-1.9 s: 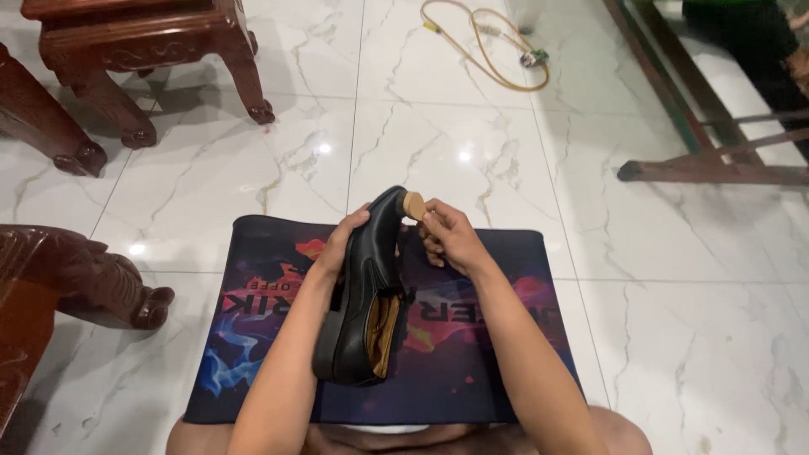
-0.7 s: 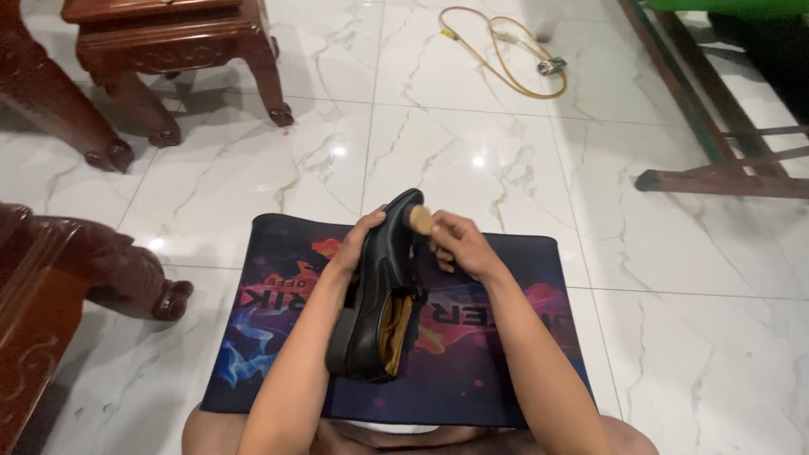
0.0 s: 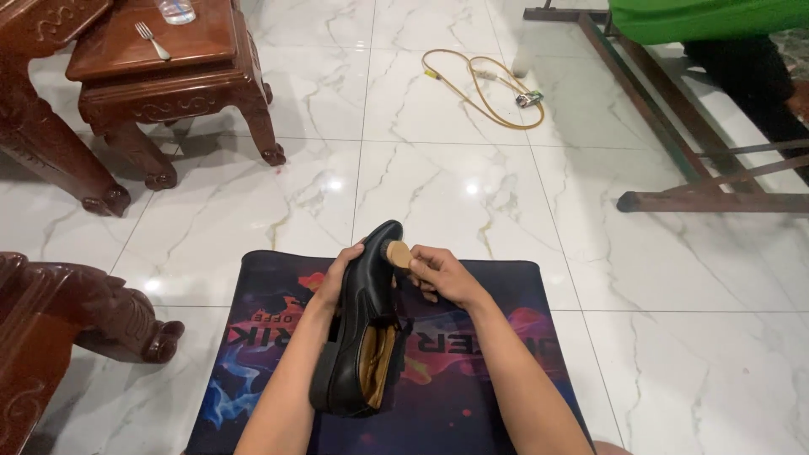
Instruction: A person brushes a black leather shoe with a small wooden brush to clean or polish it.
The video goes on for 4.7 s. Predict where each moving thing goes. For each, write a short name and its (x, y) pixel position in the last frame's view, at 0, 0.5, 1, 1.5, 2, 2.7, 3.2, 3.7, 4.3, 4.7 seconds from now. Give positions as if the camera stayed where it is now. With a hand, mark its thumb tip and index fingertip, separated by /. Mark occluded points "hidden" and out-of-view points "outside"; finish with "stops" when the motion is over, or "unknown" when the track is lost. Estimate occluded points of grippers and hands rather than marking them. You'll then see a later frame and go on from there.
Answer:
small wooden brush: (404, 258) (411, 243) (413, 242) (402, 263) (409, 247) (403, 262) (409, 247) (411, 244) (411, 245) (401, 258)
left hand: (366, 246)/(385, 235) (369, 242)/(391, 238) (370, 242)/(392, 243) (366, 244)/(388, 251) stops

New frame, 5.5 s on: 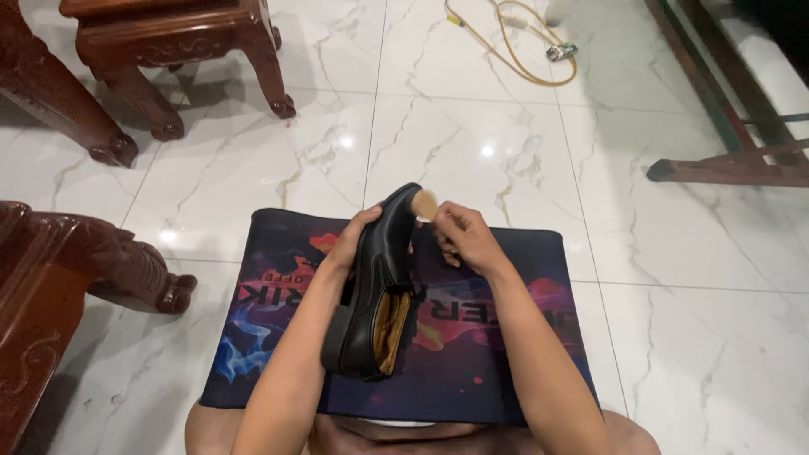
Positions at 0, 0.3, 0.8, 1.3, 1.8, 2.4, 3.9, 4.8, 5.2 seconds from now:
left hand: (385, 203)/(407, 203) (386, 202)/(406, 211) (391, 196)/(412, 210) (388, 199)/(409, 214) (389, 199)/(410, 220) (390, 200)/(411, 220) (392, 199)/(413, 214) (394, 207)/(409, 196) (389, 201)/(412, 203)

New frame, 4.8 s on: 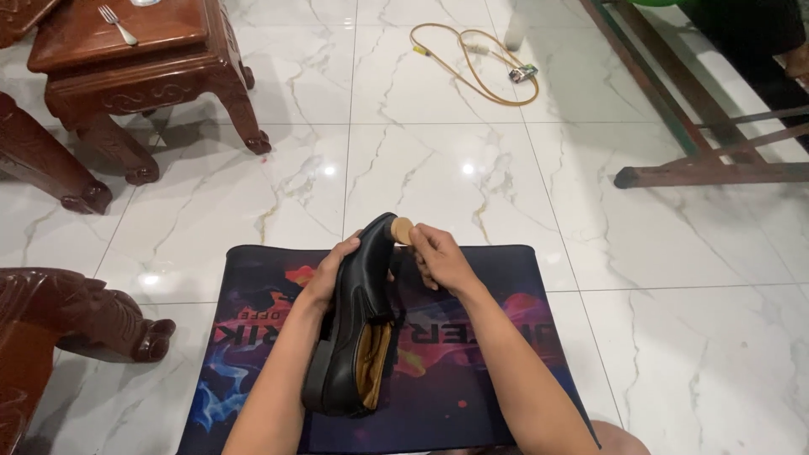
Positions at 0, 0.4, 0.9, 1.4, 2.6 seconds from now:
small wooden brush: (407, 234) (403, 241) (392, 255) (403, 238) (404, 240)
left hand: (363, 238)/(380, 225) (359, 232)/(383, 232) (347, 237)/(365, 244) (357, 235)/(378, 249) (363, 235)/(379, 251)
right hand: (413, 232)/(415, 257) (406, 235)/(407, 263) (400, 243)/(405, 266) (410, 231)/(412, 256) (410, 229)/(416, 262)

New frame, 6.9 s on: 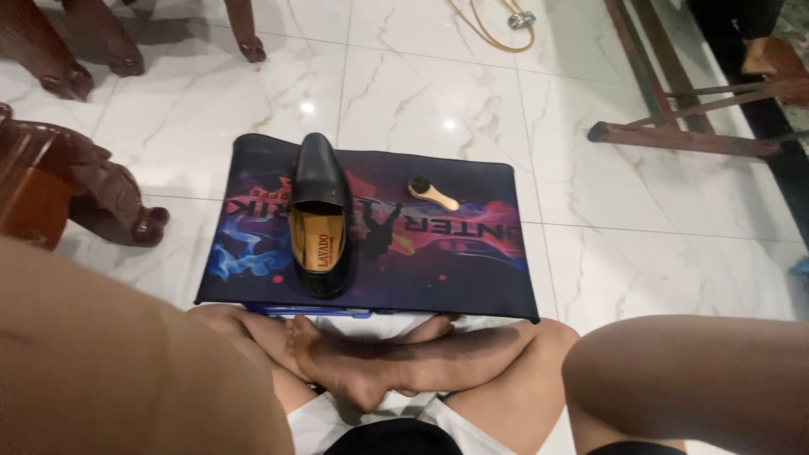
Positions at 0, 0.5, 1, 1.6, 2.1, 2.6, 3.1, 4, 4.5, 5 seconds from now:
black leather shoe: (320, 216) (320, 216) (320, 216) (323, 212) (350, 179) (360, 182) (363, 184) stops
small wooden brush: (432, 193) (432, 193) (432, 193) (414, 177) (405, 125) (400, 135) (396, 140) (396, 141) (401, 134) (398, 134)

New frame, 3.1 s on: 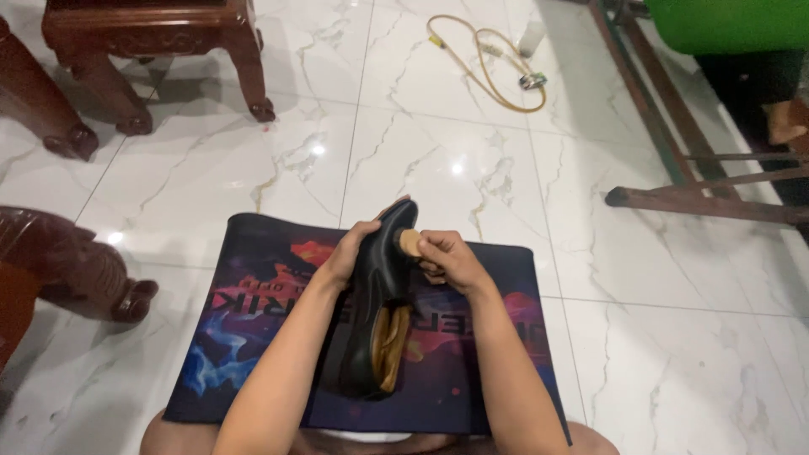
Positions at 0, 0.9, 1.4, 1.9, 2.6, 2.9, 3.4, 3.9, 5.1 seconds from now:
black leather shoe: (375, 301) (370, 309) (377, 307) (374, 310) (371, 312) (360, 312) stops
small wooden brush: (415, 245) (415, 246) (419, 236) (417, 237) (417, 235) (417, 232) (413, 243) (425, 226) (421, 225)
left hand: (382, 221)/(404, 208) (395, 224)/(411, 210) (401, 230)/(398, 210) (402, 232)/(397, 214) (400, 234)/(398, 215) (388, 230)/(405, 212) stops
right hand: (418, 238)/(422, 257) (424, 238)/(430, 261) (429, 232)/(441, 263) (426, 234)/(431, 263) (427, 229)/(431, 258) (426, 228)/(425, 256) (421, 236)/(425, 266) (439, 221)/(435, 256) (436, 219)/(432, 258)

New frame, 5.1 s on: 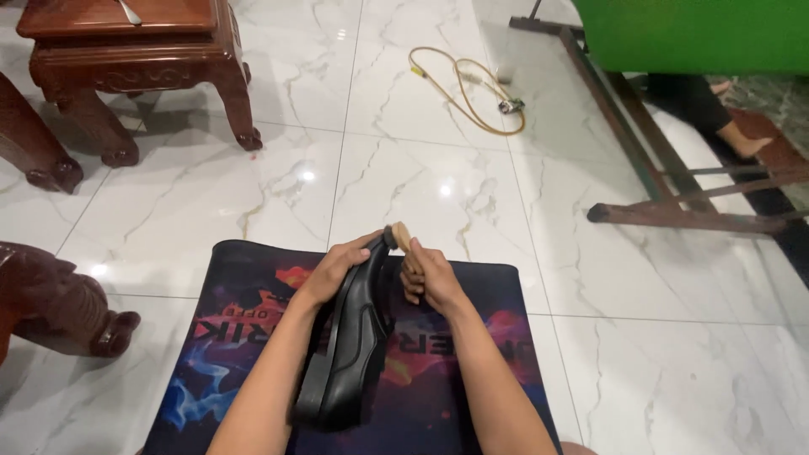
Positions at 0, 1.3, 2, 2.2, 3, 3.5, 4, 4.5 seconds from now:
left hand: (368, 249)/(386, 230) (369, 248)/(388, 229) (368, 248)/(385, 229) (368, 248)/(386, 231) (360, 249)/(388, 230) (368, 259)/(395, 241) (364, 261)/(393, 242) (360, 254)/(391, 250)
right hand: (416, 234)/(414, 273) (407, 237)/(418, 275) (419, 232)/(418, 270) (423, 230)/(420, 268) (422, 230)/(425, 268) (424, 227)/(429, 263) (423, 233)/(424, 266) (417, 236)/(422, 265)

